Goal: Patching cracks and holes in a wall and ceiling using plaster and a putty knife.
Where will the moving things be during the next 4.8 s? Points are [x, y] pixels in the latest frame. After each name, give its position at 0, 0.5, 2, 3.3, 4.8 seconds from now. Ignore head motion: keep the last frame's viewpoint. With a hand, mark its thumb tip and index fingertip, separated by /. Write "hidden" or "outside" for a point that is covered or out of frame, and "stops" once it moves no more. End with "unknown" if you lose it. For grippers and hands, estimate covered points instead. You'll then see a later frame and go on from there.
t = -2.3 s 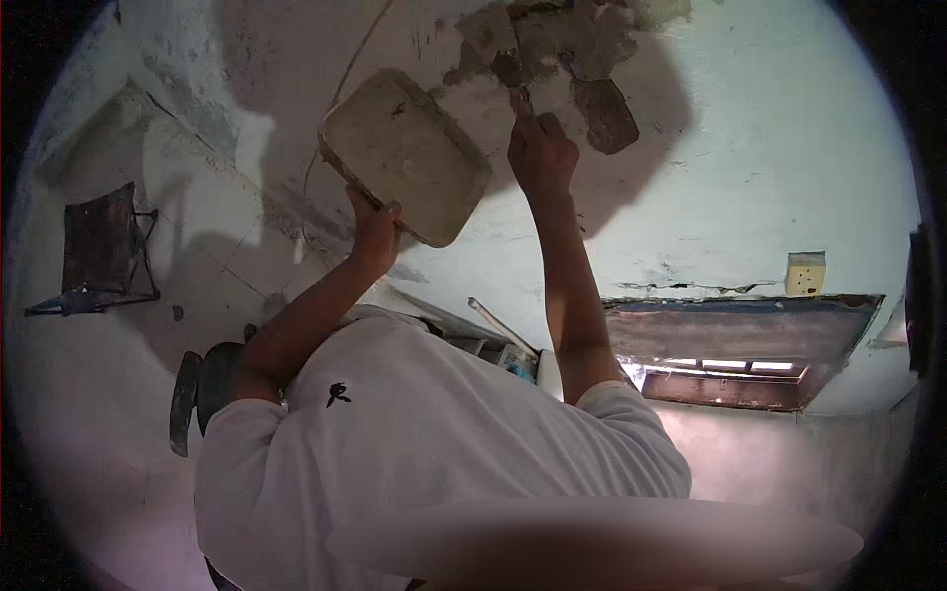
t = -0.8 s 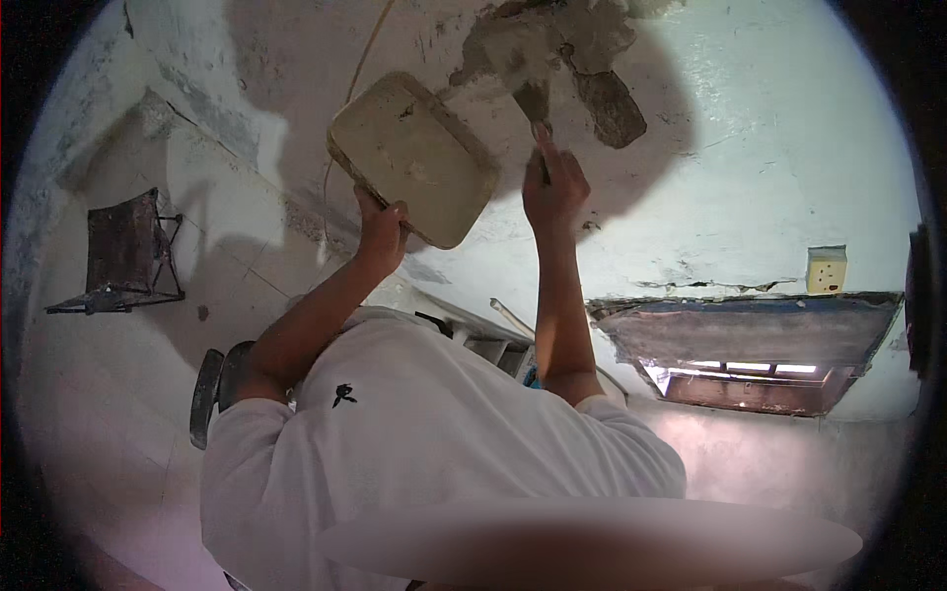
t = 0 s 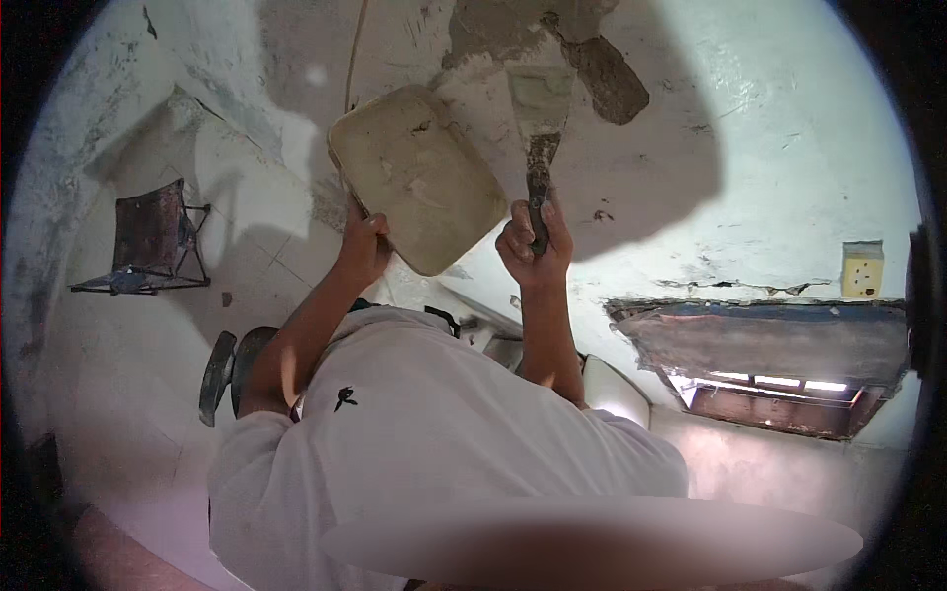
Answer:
rectangular beige plaster tray: [417, 177] [412, 179] [406, 145] [449, 143] [440, 117]
putty knife with dark handle: [540, 152] [565, 182] [459, 285] [468, 238] outside
left hand: [388, 218]/[374, 177] [351, 182]/[362, 147] [419, 77]/[423, 108] [400, 72]/[427, 95] [414, 71]/[446, 88]
right hand: [552, 202]/[539, 173] [573, 247]/[560, 208] [436, 271]/[462, 291] [498, 247]/[497, 236] outside/[499, 7]

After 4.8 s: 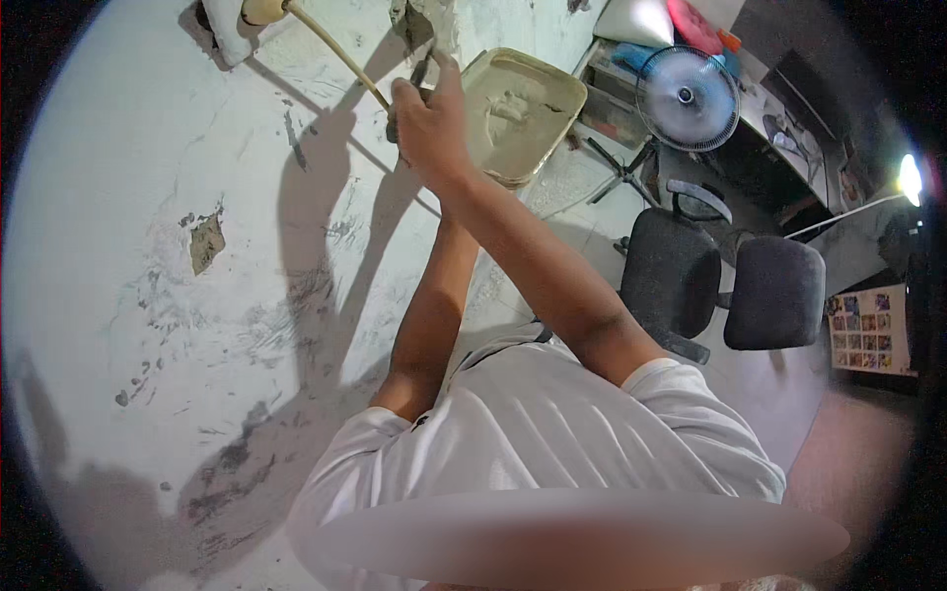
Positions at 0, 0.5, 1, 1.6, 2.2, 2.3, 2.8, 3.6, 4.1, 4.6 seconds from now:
rectangular beige plaster tray: [511, 115] [503, 116] [501, 118] [502, 118] [501, 118] [501, 119] [500, 117] [498, 118] [533, 111] [510, 120]
putty knife with dark handle: [420, 62] [379, 72] [421, 143] [572, 103] [559, 103] [554, 106] [560, 99] [537, 66] [469, 49] [384, 43]
left hand: [462, 145]/[465, 121] [468, 156]/[469, 146] [451, 153]/[457, 133] [463, 150]/[468, 123] [464, 155]/[468, 128] [466, 155]/[471, 127] [462, 151]/[468, 126] [463, 153]/[467, 124] [460, 139]/[466, 114] [445, 138]/[455, 116]
right hand: [400, 79]/[428, 52] [353, 93]/[385, 80] [414, 171]/[433, 136] [596, 118]/[589, 85] [587, 96]/[576, 96] [578, 95]/[566, 97] [589, 110]/[577, 102] [558, 113]/[548, 79] [465, 80]/[472, 47] [366, 82]/[383, 53]

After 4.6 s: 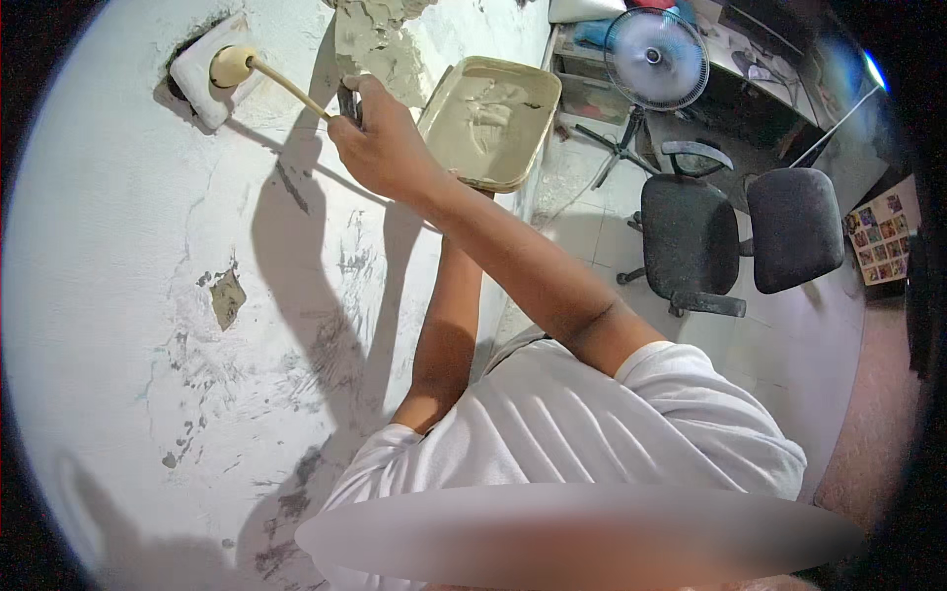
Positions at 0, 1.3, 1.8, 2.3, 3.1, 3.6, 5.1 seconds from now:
rectangular beige plaster tray: [490, 124] [503, 113] [491, 124] [511, 115] [495, 120] stops
putty knife with dark handle: [349, 81] [427, 105] [398, 128] [427, 51] [398, 50] [439, 77] [434, 86]
left hand: [433, 158]/[437, 135] [441, 158]/[452, 136] [450, 159]/[451, 138] [447, 167]/[457, 170] [440, 162]/[453, 149] stops
right hand: [342, 121]/[352, 90] [431, 138]/[425, 112] [404, 152]/[406, 128] [431, 76]/[425, 54] [395, 81]/[398, 58] [443, 109]/[430, 80] [447, 123]/[446, 85]

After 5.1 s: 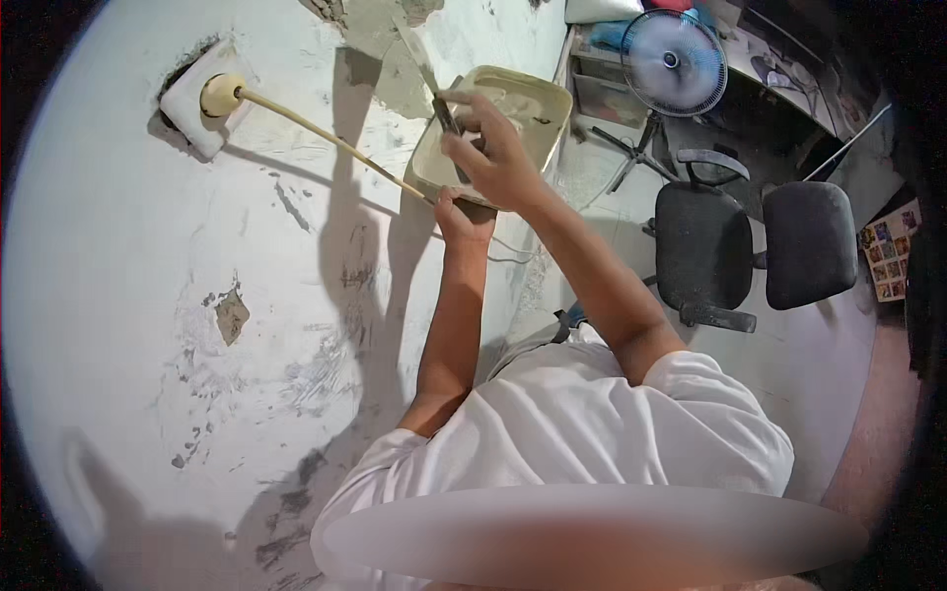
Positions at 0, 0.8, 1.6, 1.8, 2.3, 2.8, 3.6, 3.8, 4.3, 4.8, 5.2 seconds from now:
putty knife with dark handle: [438, 100] [353, 95] [412, 136] [425, 90] [381, 137] [351, 86] [413, 89] [365, 112] [407, 49] [355, 105] [486, 137]
left hand: [455, 181]/[462, 156] [456, 184]/[451, 164] [453, 174]/[457, 152] [450, 167]/[458, 149] [458, 167]/[463, 150] [452, 173]/[464, 157] [460, 167]/[462, 146] [441, 167]/[453, 151] [458, 178]/[468, 174] [450, 172]/[471, 157] [463, 187]/[472, 153]
right hand: [451, 140]/[450, 99] [337, 125]/[354, 96] [407, 171]/[415, 130] [418, 118]/[427, 91] [383, 162]/[387, 138] [339, 108]/[359, 74] [406, 116]/[416, 93] [356, 144]/[374, 118] [396, 73]/[408, 49] [352, 139]/[359, 114] [516, 163]/[499, 133]

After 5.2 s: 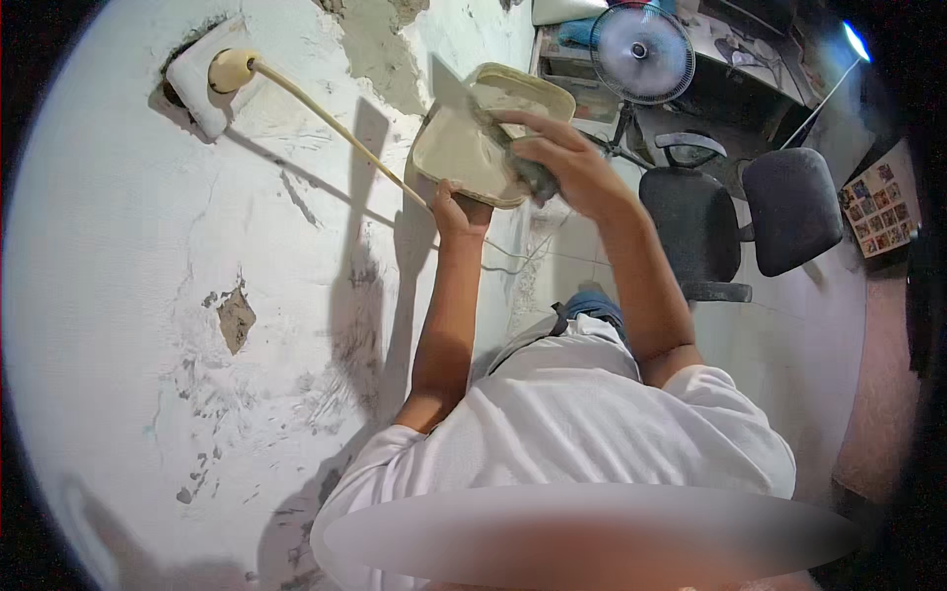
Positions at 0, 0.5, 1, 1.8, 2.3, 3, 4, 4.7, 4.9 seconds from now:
putty knife with dark handle: [487, 121] [410, 89] [418, 144] [399, 71] [383, 143] [578, 116] [564, 109] [553, 109] [537, 112]
left hand: [458, 182]/[461, 149] [443, 180]/[447, 155] [447, 177]/[449, 154] [452, 172]/[454, 151] [453, 171]/[453, 143] [449, 185]/[455, 148] [488, 182]/[472, 162] [482, 179]/[465, 159] [477, 179]/[459, 163]
right hand: [520, 143]/[498, 117] [408, 111]/[404, 86] [427, 172]/[412, 143] [395, 97]/[400, 73] [391, 186]/[391, 146] [586, 142]/[582, 111] [599, 118]/[587, 110] [581, 104]/[565, 104] [556, 104]/[544, 109]

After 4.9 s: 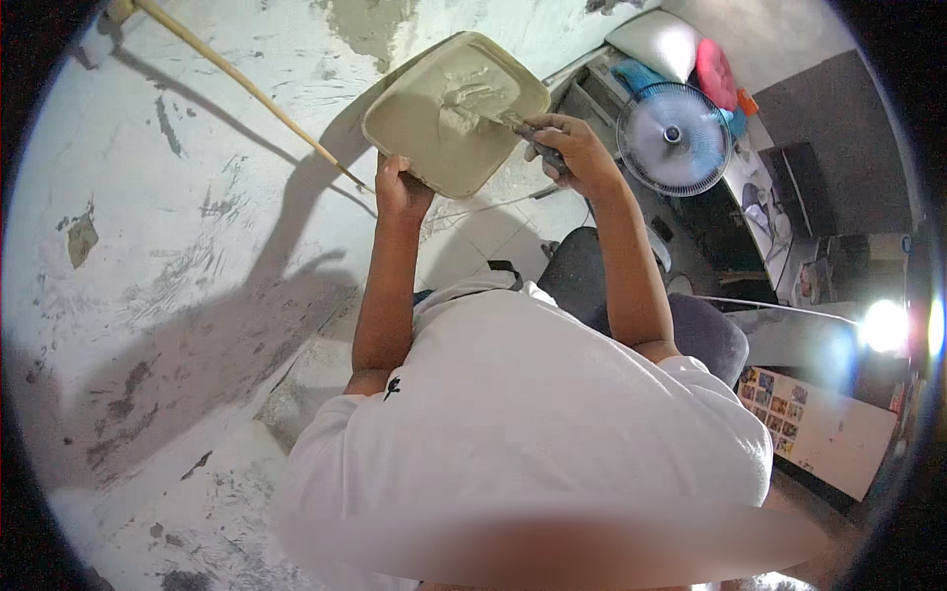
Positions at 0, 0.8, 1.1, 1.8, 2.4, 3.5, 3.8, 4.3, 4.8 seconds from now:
putty knife with dark handle: [516, 126] [515, 110] [524, 128] [506, 120] [469, 93] [297, 25] [352, 49] [323, 31] outside
left hand: [406, 151]/[404, 120] [396, 147]/[405, 117] [394, 144]/[408, 109] [384, 151]/[410, 109] [383, 127]/[402, 99] [427, 171]/[413, 130] [413, 139]/[408, 115] [391, 129]/[400, 119] [389, 120]/[404, 119]
right hand: [540, 132]/[528, 127] [534, 138]/[525, 113] [540, 161]/[534, 135] [521, 168]/[522, 137] [466, 151]/[479, 111] [263, 60]/[310, 30] [319, 78]/[361, 53] [290, 59]/[327, 41] [395, 10]/outside

